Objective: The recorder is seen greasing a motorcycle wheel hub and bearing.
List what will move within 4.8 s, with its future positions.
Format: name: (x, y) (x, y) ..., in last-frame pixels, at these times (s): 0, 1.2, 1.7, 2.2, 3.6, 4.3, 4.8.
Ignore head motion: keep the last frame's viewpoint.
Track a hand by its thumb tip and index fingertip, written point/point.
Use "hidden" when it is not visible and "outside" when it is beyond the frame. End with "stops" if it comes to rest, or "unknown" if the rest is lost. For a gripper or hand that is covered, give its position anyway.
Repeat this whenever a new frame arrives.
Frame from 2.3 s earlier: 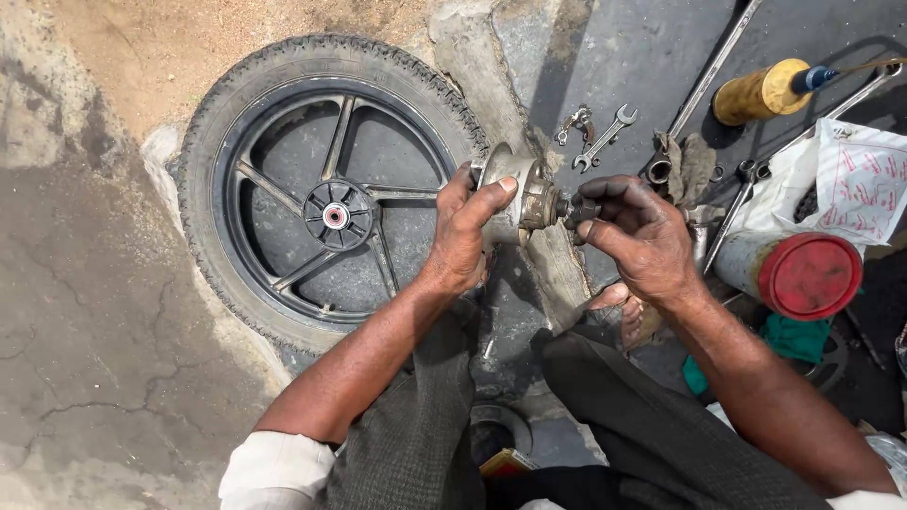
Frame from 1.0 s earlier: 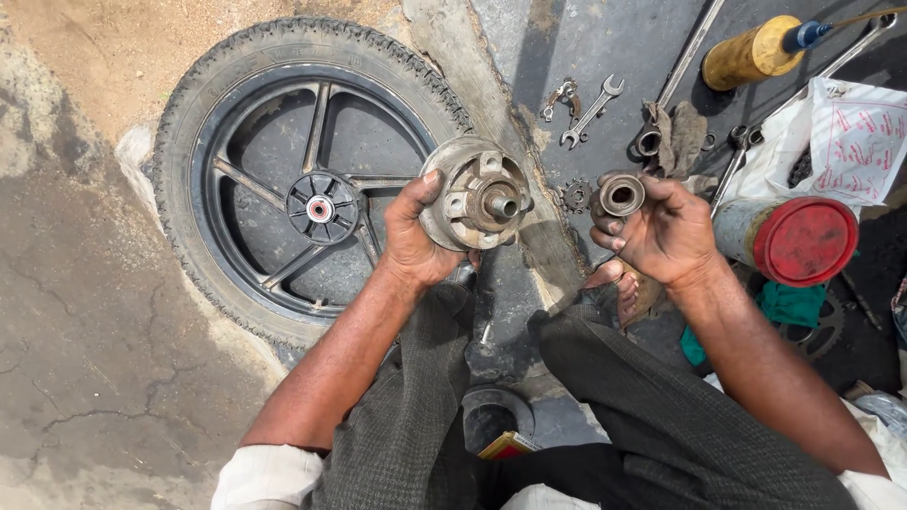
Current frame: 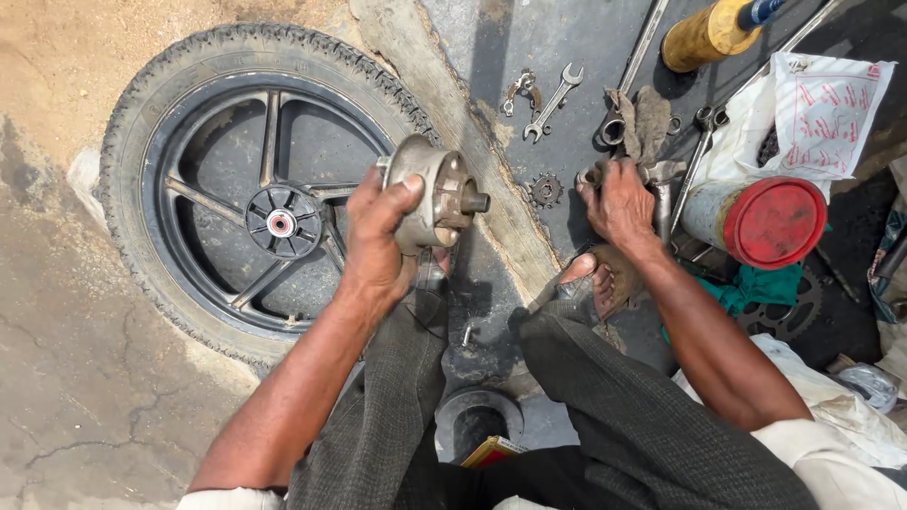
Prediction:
metal sprocket hub: (429, 195) (500, 378) outside outside outside outside (518, 506)
dirty grey-brown rag: (643, 125) (584, 462) outside outside outside (609, 479) outside
left hand: (416, 187)/(410, 156) (483, 349)/(545, 290) outside outside/(565, 460) (504, 498)/(578, 459) outside outside/(552, 443)
right hand: (581, 187)/(601, 162) outside outside outside outside (649, 494)/(626, 463) outside

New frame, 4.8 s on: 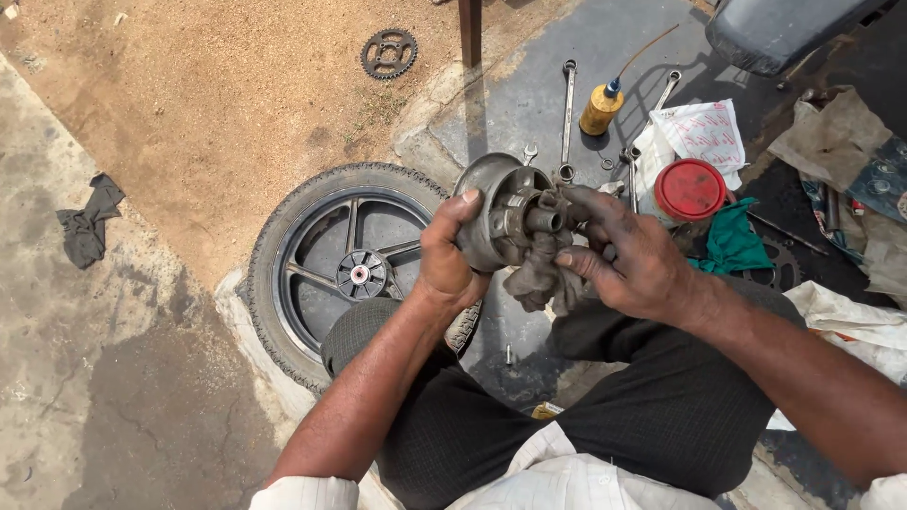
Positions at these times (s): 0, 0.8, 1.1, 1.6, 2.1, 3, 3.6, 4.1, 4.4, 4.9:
metal sprocket hub: (503, 214) (499, 224) (498, 206) (513, 210) (510, 219) (507, 205) (495, 228) (500, 240) (500, 241) (496, 231)
dirty grey-brown rag: (546, 276) (540, 286) (540, 284) (584, 259) (683, 127) (536, 218) (534, 238) (567, 256) (559, 265) (545, 247)
left hand: (472, 197)/(513, 190) (468, 215)/(503, 209) (479, 225)/(500, 189) (534, 244)/(492, 174) (523, 257)/(489, 193) (520, 239)/(499, 187) (458, 195)/(511, 190) (468, 199)/(513, 201) (478, 200)/(513, 207) (472, 190)/(518, 198)
right hand: (561, 260)/(561, 208) (575, 261)/(558, 248) (585, 259)/(562, 240) (600, 232)/(580, 221) (769, 86)/(749, 116) (551, 190)/(541, 199) (549, 223)/(520, 182) (577, 240)/(531, 197) (533, 230)/(511, 200) (598, 254)/(517, 225)

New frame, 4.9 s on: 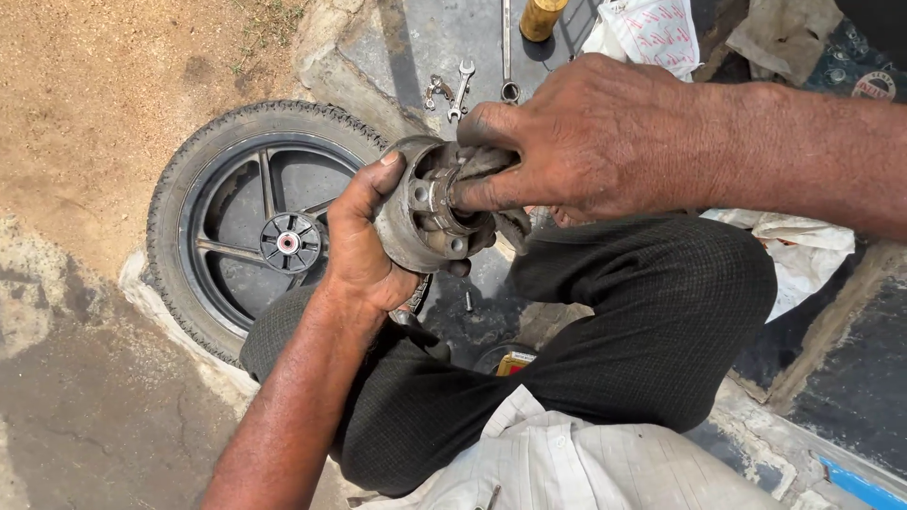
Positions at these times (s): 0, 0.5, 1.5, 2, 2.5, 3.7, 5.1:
metal sprocket hub: (428, 205) (375, 236) (379, 181) (340, 187) (305, 218) (345, 277) (359, 235)
dirty grey-brown rag: (493, 191) (382, 208) (441, 162) (441, 162) (411, 170) (336, 267) (381, 230)
green-handled screwdriver: hidden hidden (647, 169) (544, 114) (459, 158) (463, 145) (446, 141)
left hand: (387, 159)/(451, 155) (304, 188)/(365, 165) (311, 160)/(371, 136) (268, 175)/(317, 147) (241, 220)/(287, 188) (294, 254)/(355, 229) (350, 245)/(353, 220)
right hand: (555, 221)/(452, 200) (573, 132)/(567, 121) (636, 174)/(651, 168) (534, 134)/(536, 126) (452, 170)/(451, 165) (453, 64)/(455, 129) (415, 121)/(430, 142)

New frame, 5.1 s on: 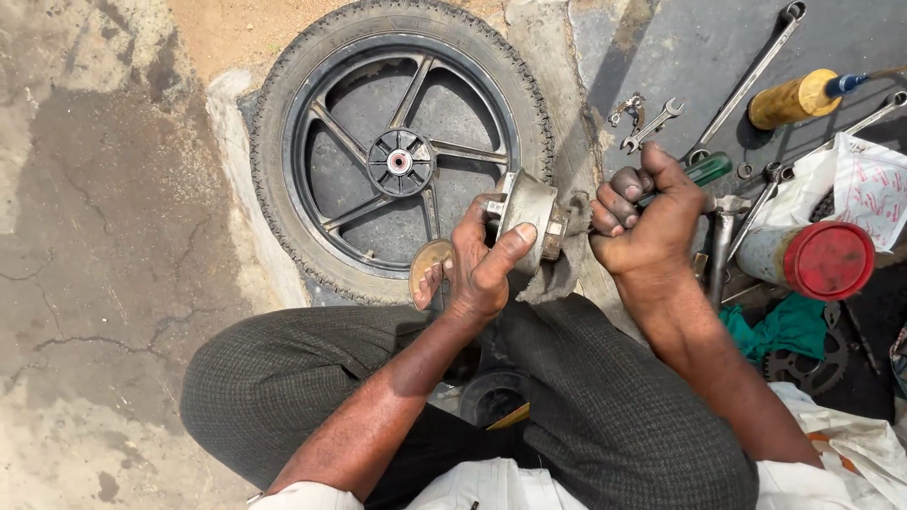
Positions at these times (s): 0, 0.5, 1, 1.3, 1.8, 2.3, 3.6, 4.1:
metal sprocket hub: (529, 224) (509, 239) (502, 243) (492, 232) (509, 257) (495, 244) (486, 205) (482, 224)
dirty grey-brown rag: (567, 241) (549, 240) (513, 216) (488, 190) (527, 219) (497, 202) (565, 197) (559, 229)
green-handled screwdriver: (673, 186) (667, 228) (672, 177) (646, 206) (613, 311) (676, 217) (685, 195) (606, 234)
left hand: (523, 233)/(525, 201) (489, 220)/(509, 213) (476, 200)/(513, 197) (461, 195)/(494, 194) (479, 219)/(519, 216) (462, 212)/(504, 201) (458, 207)/(491, 179) (422, 201)/(505, 174)
right hand: (656, 144)/(655, 175) (637, 201)/(637, 217) (668, 151)/(647, 194) (603, 184)/(615, 214) (545, 315)/(595, 305) (634, 222)/(642, 237) (681, 158)/(649, 160) (579, 239)/(591, 224)

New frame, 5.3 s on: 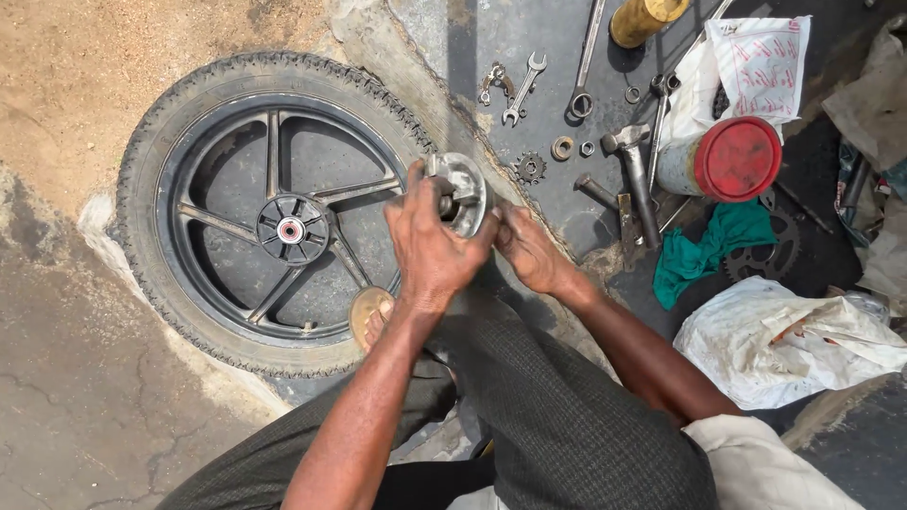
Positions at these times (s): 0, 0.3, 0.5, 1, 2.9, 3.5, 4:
metal sprocket hub: (458, 197) (410, 197) (411, 212) (413, 230) (382, 148) (330, 169) (321, 180)
dirty grey-brown rag: (458, 217) (463, 214) (482, 224) (453, 210) (475, 62) (331, 166) (464, 181)
left hand: (482, 207)/(435, 179) (401, 187)/(397, 180) (355, 206)/(405, 179) (364, 224)/(404, 198) (340, 146)/(364, 116) (313, 194)/(314, 148) (263, 204)/(301, 124)
right hand: (527, 218)/(509, 174) (478, 233)/(479, 198) (474, 231)/(487, 205) (512, 232)/(508, 218) (462, 68)/(453, 68) (364, 215)/(340, 177) (508, 228)/(499, 207)

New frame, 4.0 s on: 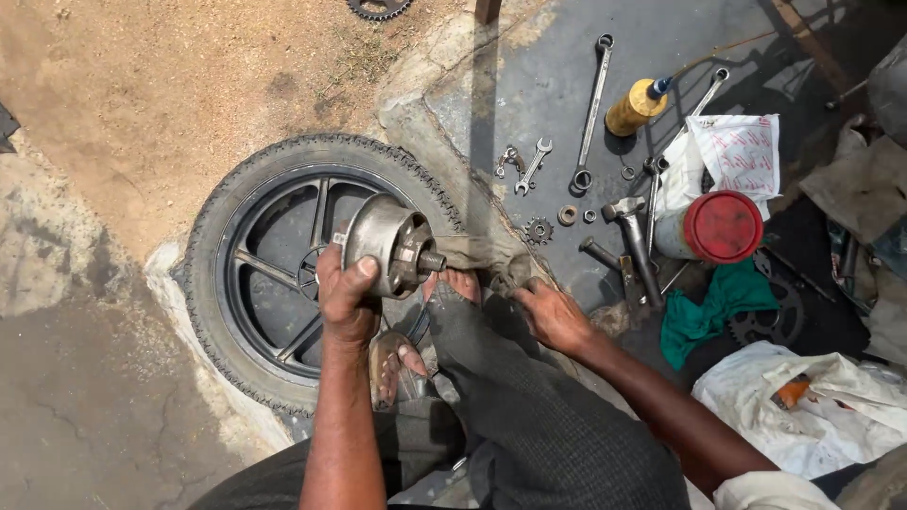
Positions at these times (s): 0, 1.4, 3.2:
metal sprocket hub: (390, 248) (420, 258) hidden
dirty grey-brown rag: (492, 258) (459, 272) (459, 272)
grease tub: (692, 232) (672, 236) (396, 343)
round red lid: (724, 227) (700, 223) (378, 337)
left hand: (351, 262)/(379, 209) (371, 251)/(414, 229) unknown
right hand: (528, 301)/(520, 283) (672, 228)/(741, 193) (410, 375)/(365, 317)

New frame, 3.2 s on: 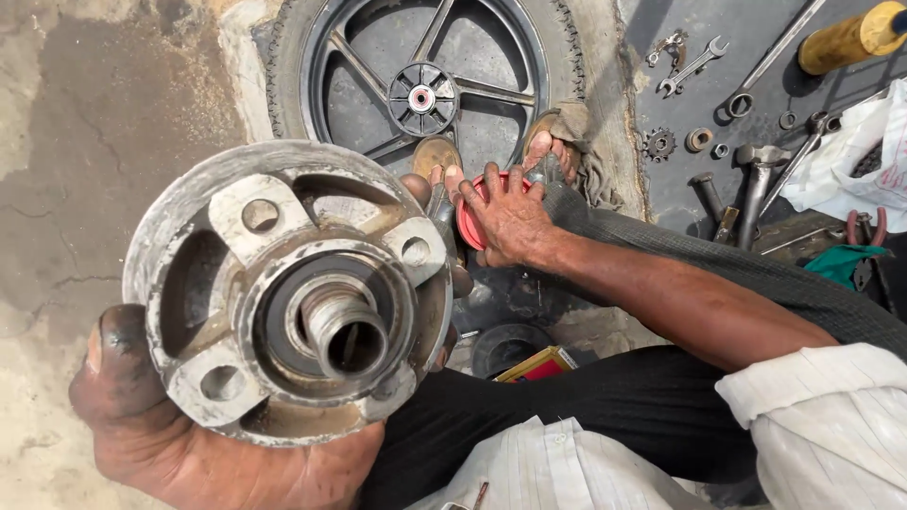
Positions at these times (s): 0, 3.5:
round red lid: (489, 210) (656, 10)
right hand: (487, 263)/(461, 184) (516, 259)/(493, 222)

